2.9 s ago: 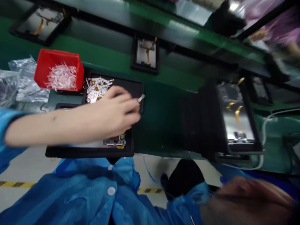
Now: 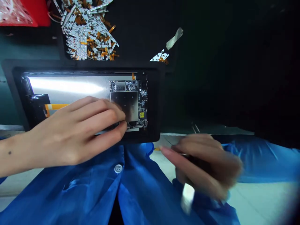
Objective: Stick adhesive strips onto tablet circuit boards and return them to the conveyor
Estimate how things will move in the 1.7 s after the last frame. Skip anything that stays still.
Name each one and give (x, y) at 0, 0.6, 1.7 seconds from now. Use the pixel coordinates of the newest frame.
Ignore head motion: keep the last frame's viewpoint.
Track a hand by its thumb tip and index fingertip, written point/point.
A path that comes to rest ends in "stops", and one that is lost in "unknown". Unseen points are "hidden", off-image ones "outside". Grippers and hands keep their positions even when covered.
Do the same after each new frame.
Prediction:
metal tweezers: hidden (158, 156) (145, 154)
left hand: (103, 133)/(121, 130) (114, 131)/(121, 128) (114, 135)/(128, 129)

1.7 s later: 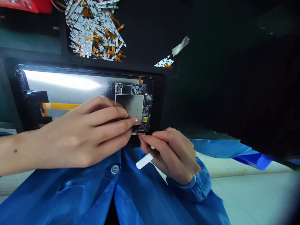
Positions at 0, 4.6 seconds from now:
left hand: (120, 139)/(132, 133) (96, 43)/(95, 59)
right hand: (144, 137)/(142, 140) (105, 31)/(111, 35)

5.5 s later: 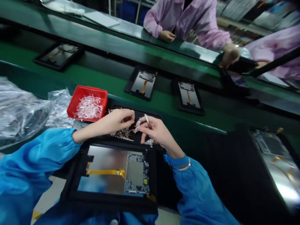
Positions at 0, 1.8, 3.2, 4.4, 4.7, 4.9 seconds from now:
metal tweezers: (148, 121) (158, 146) (167, 147) (162, 140) stops
thin white adhesive strip with orange tab: (136, 126) (141, 145) (138, 149) (140, 151) stops
left hand: (138, 123)/(133, 124) (111, 123)/(113, 121) (131, 152)/(136, 147) (135, 149)/(137, 149) stops
right hand: (135, 129)/(140, 126) (145, 146)/(144, 146) (161, 150)/(156, 147) (152, 141)/(161, 139) stops

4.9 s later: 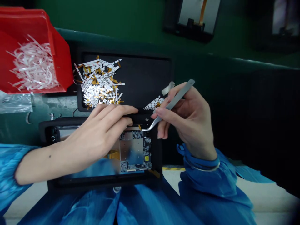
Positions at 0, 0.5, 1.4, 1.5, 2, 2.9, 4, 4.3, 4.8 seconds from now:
metal tweezers: (170, 105) (172, 106) (173, 108) (173, 108) (174, 107) (177, 181) (157, 205) (154, 201) (154, 202)
left hand: (124, 130)/(130, 124) (125, 129)/(128, 126) (123, 146)/(137, 135) (123, 146)/(137, 135) (121, 144)/(137, 133) (118, 144)/(137, 136) (145, 163)/(140, 166) (141, 169)/(135, 167) (127, 167)/(126, 165)
right hand: (152, 111)/(171, 103) (151, 114)/(171, 107) (153, 113)/(171, 108) (152, 114)/(171, 108) (147, 120)/(170, 107) (166, 176)/(168, 176) (148, 180)/(147, 180) (146, 179)/(145, 178) (146, 179)/(145, 177)

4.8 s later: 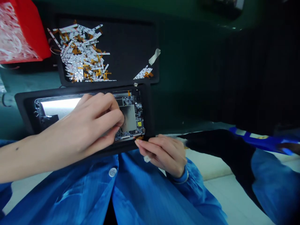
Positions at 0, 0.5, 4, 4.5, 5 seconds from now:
metal tweezers: (149, 158) (145, 153) hidden (130, 40) (132, 28)
open tablet with black foam pad: hidden hidden (86, 128) (98, 131) (98, 131)
thin white adhesive strip with orange tab: hidden hidden hidden (102, 51) (98, 42)
left hand: (119, 126)/(118, 128) (119, 138)/(125, 135) (65, 109)/(80, 89) (95, 55)/(95, 59) (94, 50)/(101, 72)
right hand: (140, 142)/(139, 141) (137, 140)/(137, 141) (92, 58)/(93, 54) (105, 48)/(106, 51) (94, 62)/(97, 59)

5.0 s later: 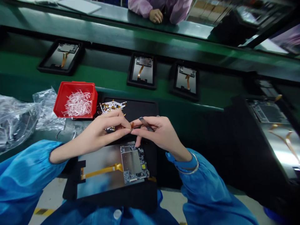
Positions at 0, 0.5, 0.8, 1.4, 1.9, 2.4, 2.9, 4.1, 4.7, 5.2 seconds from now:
metal tweezers: (146, 124) (146, 138) (141, 139) (143, 132) (139, 130) (151, 121) (149, 126) (152, 124) (155, 124) (193, 162)
thin white adhesive strip with orange tab: (131, 126) (130, 140) (129, 141) (130, 140) (130, 140) (132, 140) hidden (133, 142) hidden hidden
right hand: (129, 135)/(129, 130) (136, 137)/(134, 139) (136, 138)/(133, 140) (133, 138)/(132, 139) (131, 139)/(133, 139) (146, 123)/(146, 131) (141, 130)/(147, 126) (139, 132)/(149, 127) (144, 129)/(154, 126) (186, 159)/(184, 170)

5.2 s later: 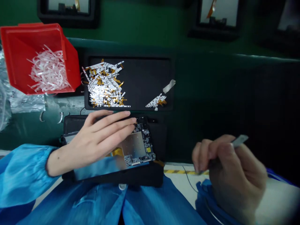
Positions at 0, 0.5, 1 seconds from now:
metal tweezers: (225, 150) (177, 175) (175, 180)
open tablet with black foam pad: (112, 150) (112, 156) (112, 157)
left hand: (122, 137)/(135, 129) (122, 123)/(126, 121) (124, 125)/(127, 117)
right hand: (214, 144)/(206, 158) (158, 164)/(160, 167) (158, 167)/(157, 170)

